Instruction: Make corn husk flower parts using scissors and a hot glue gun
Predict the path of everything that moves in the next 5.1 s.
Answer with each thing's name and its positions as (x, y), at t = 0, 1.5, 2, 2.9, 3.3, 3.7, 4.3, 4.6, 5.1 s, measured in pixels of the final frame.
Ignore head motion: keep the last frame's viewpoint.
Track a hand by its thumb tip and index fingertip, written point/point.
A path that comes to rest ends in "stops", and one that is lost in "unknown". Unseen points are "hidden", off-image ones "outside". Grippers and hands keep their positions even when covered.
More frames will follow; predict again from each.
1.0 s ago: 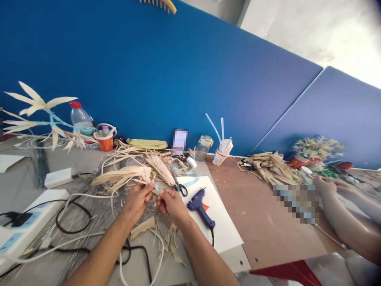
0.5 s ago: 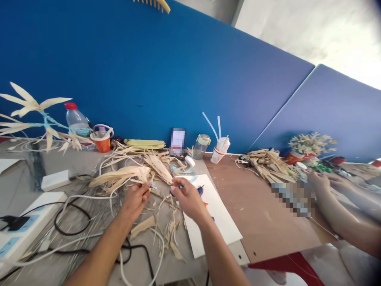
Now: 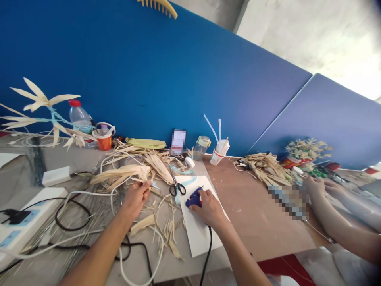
blue hot glue gun: (196, 199) (214, 189) (176, 189) (175, 191) (176, 193) stops
right hand: (193, 206)/(198, 196) (208, 195)/(205, 190) (171, 205)/(170, 200) (172, 205)/(173, 201) stops

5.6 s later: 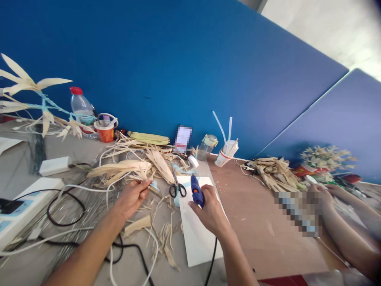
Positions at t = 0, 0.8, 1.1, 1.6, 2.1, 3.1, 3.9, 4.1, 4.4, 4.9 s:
blue hot glue gun: (197, 193) (205, 205) stops
corn husk flower stem with blue wrap: (151, 182) (154, 189) (156, 187) (155, 189) (155, 188) (156, 187) (157, 190) (159, 188) (160, 190) (160, 187)
left hand: (152, 180)/(147, 184) (156, 183)/(152, 188) (157, 183)/(153, 188) (157, 184)/(153, 185) (158, 186)/(153, 187) (161, 188)/(158, 189) (163, 188)/(157, 190) (164, 189)/(158, 192) (161, 193)/(163, 191) (163, 189)/(160, 191)
right hand: (192, 201)/(196, 197) (159, 191)/(158, 198) (160, 191)/(161, 193) (161, 195)/(154, 192) (163, 202)/(149, 197) (158, 195)/(157, 203) (159, 196)/(157, 203) (160, 196)/(159, 202) (160, 196)/(160, 204) (158, 195)/(158, 199)

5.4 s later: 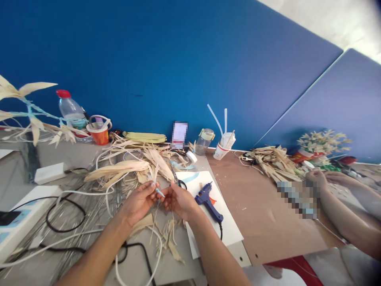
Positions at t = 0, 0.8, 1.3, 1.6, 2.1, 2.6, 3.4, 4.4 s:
right hand: (172, 178)/(160, 196) (163, 191)/(159, 193) (168, 180)/(160, 192) (158, 191)/(158, 196) (166, 185)/(162, 183) (161, 187)/(156, 198) (159, 194)/(162, 197) (158, 198)/(163, 200)

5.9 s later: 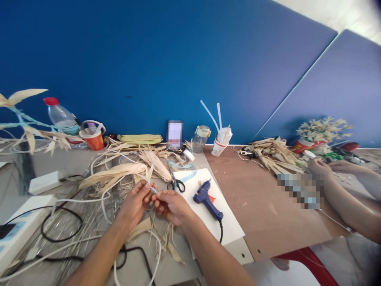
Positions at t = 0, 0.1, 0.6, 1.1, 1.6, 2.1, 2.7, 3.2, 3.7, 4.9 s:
blue hot glue gun: (205, 196) (205, 196) (205, 196) (204, 196) (205, 194) (194, 183) (166, 192) stops
corn husk flower stem with blue wrap: (151, 188) (151, 189) (148, 186) (145, 186) (144, 186) (143, 184) (139, 182) stops
left hand: (153, 184)/(151, 187) (153, 184)/(151, 187) (150, 183)/(150, 186) (146, 184)/(145, 185) (147, 184)/(146, 186) (144, 182)/(145, 186) (139, 178)/(140, 185) stops
right hand: (155, 195)/(154, 199) (156, 194)/(155, 198) (169, 186)/(168, 183) (215, 208)/(216, 196) (212, 204)/(211, 196) (185, 190)/(183, 186) (158, 203)/(163, 202) stops

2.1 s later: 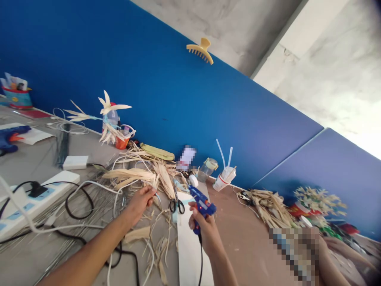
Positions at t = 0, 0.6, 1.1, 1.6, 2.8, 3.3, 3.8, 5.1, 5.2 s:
blue hot glue gun: (202, 204) (173, 205) stops
right hand: (194, 207)/(189, 204) (165, 213)/(165, 214) (165, 212)/(166, 216) stops

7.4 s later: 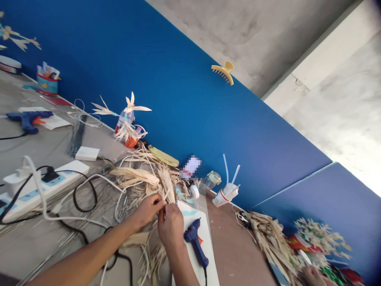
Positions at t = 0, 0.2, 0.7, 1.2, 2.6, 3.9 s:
corn husk flower stem with blue wrap: (164, 200) (163, 201) (163, 203) (166, 207) (160, 206) (170, 206)
right hand: (165, 210)/(160, 212) (164, 209)/(158, 214) (163, 210)/(158, 215) (162, 210)/(160, 221) (158, 214)/(158, 218) (171, 199)/(174, 201)

